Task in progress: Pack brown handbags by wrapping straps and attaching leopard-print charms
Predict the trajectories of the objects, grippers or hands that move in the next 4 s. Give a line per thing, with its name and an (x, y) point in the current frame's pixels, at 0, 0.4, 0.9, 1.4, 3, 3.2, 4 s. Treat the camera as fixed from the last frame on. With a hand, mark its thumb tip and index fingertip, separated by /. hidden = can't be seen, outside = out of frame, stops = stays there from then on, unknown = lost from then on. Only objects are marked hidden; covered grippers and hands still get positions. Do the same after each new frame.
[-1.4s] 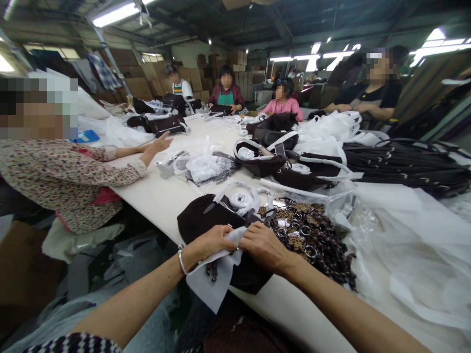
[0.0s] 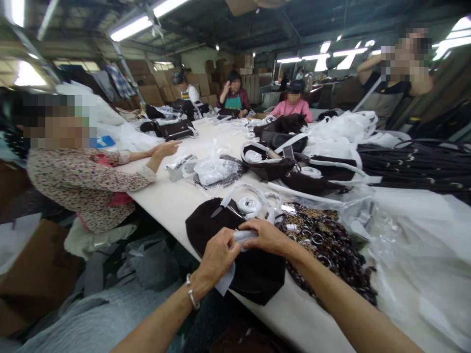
white wrapping sheet: (234, 253) (239, 252) (239, 250) (244, 244) hidden hidden (246, 242)
clear plastic bag: (342, 204) (342, 204) (342, 204) (342, 204) (319, 197) (302, 201) (337, 201)
left hand: (239, 242)/(235, 248) (240, 246)/(239, 243) (243, 246)/(242, 246) (248, 241)/(242, 247) unknown
right hand: (248, 246)/(242, 229) (251, 249)/(247, 240) (251, 248)/(247, 242) (357, 251)/(352, 253) (293, 194)/(296, 194) (292, 211)/(292, 200) (374, 237)/(394, 215)

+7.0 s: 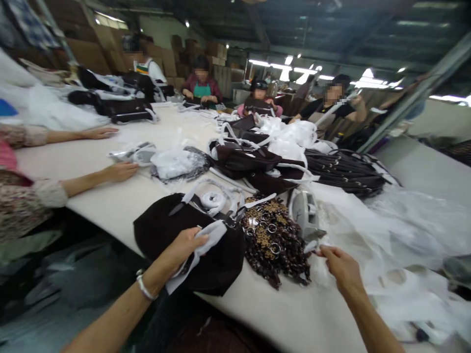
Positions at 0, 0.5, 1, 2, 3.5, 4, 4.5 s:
dark brown handbag: (188, 243) (188, 243) (188, 243) (182, 241) hidden hidden (58, 127)
white wrapping sheet: (202, 243) (199, 249) (202, 245) (202, 241) hidden hidden (2, 143)
right hand: (317, 241)/(316, 249) (211, 233)/(214, 242) (213, 231)/(221, 244) (340, 260)/(333, 263) (87, 139)/(98, 137) (178, 196)/(182, 198) (171, 202)/(177, 204)

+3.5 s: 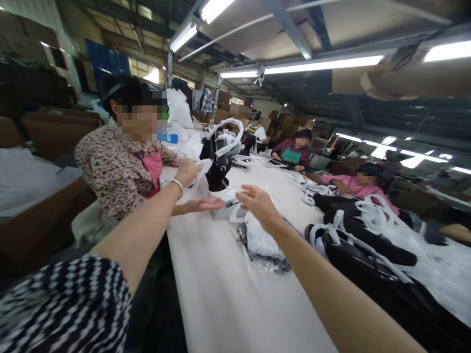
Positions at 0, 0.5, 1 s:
right hand: (237, 207)/(239, 201) (281, 313)/(279, 311) (279, 332)/(282, 339)

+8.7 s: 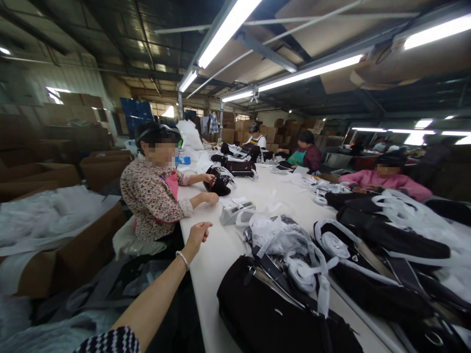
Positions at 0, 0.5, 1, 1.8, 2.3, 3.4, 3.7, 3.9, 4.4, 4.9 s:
dark brown handbag: (280, 314) (280, 314) (280, 314) outside outside outside outside outside stops
left hand: (211, 222)/(212, 227) (212, 216)/(211, 216) (239, 268)/(238, 255) outside outside outside outside outside unknown

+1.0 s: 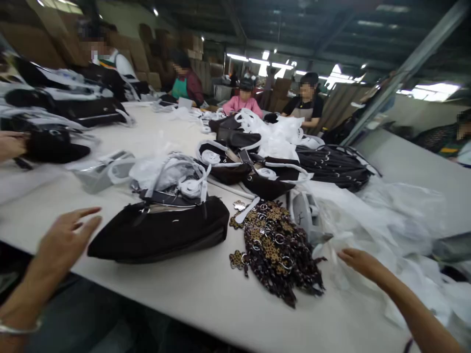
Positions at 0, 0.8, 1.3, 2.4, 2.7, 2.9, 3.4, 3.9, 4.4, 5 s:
dark brown handbag: (162, 228) (173, 267) (177, 292) (177, 286) (179, 286) (172, 290) stops
leopard-print flower charm with ring: hidden hidden hidden (283, 280) (280, 279) (284, 279) (308, 311) (278, 315) (270, 319) (274, 312)
left hand: (101, 220)/(104, 210) (214, 313)/(222, 303) (221, 275)/(220, 268) (186, 242)/(183, 240) (188, 241)/(185, 238) (221, 266)/(221, 258) (298, 289)/(297, 268) (273, 281)/(264, 287) (261, 284)/(254, 288) (261, 291)/(253, 282)
right hand: (336, 239)/(343, 247) (283, 262)/(273, 249) (287, 273)/(281, 261) (299, 270)/(295, 271) (289, 277)/(284, 266) (295, 265)/(286, 255) (303, 272)/(293, 256) (281, 310)/(269, 274) (273, 316)/(264, 290) (262, 309)/(265, 289)

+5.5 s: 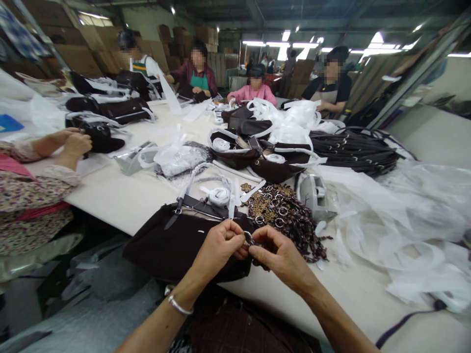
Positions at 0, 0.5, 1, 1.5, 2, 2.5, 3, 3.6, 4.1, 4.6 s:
leopard-print flower charm with ring: (256, 251) (254, 242) (256, 262) (251, 262) (250, 258) (247, 252) (246, 248) (242, 238) (240, 230) (238, 230)
left hand: (248, 236)/(242, 237) (247, 235)/(247, 243) (244, 231)/(246, 235) (246, 233)/(248, 235) (244, 233)/(245, 234) (241, 232)/(238, 228) (228, 221)/(228, 220) (237, 216)/(231, 215) (235, 212)/(228, 215) (233, 211)/(229, 217)
right hand: (250, 248)/(252, 243) (251, 244)/(251, 249) (256, 231)/(249, 246) (253, 241)/(244, 247) (251, 235)/(243, 244) (243, 238)/(240, 240) (239, 227)/(242, 235) (234, 222)/(236, 222) (238, 214)/(239, 220) (239, 215)/(240, 219)

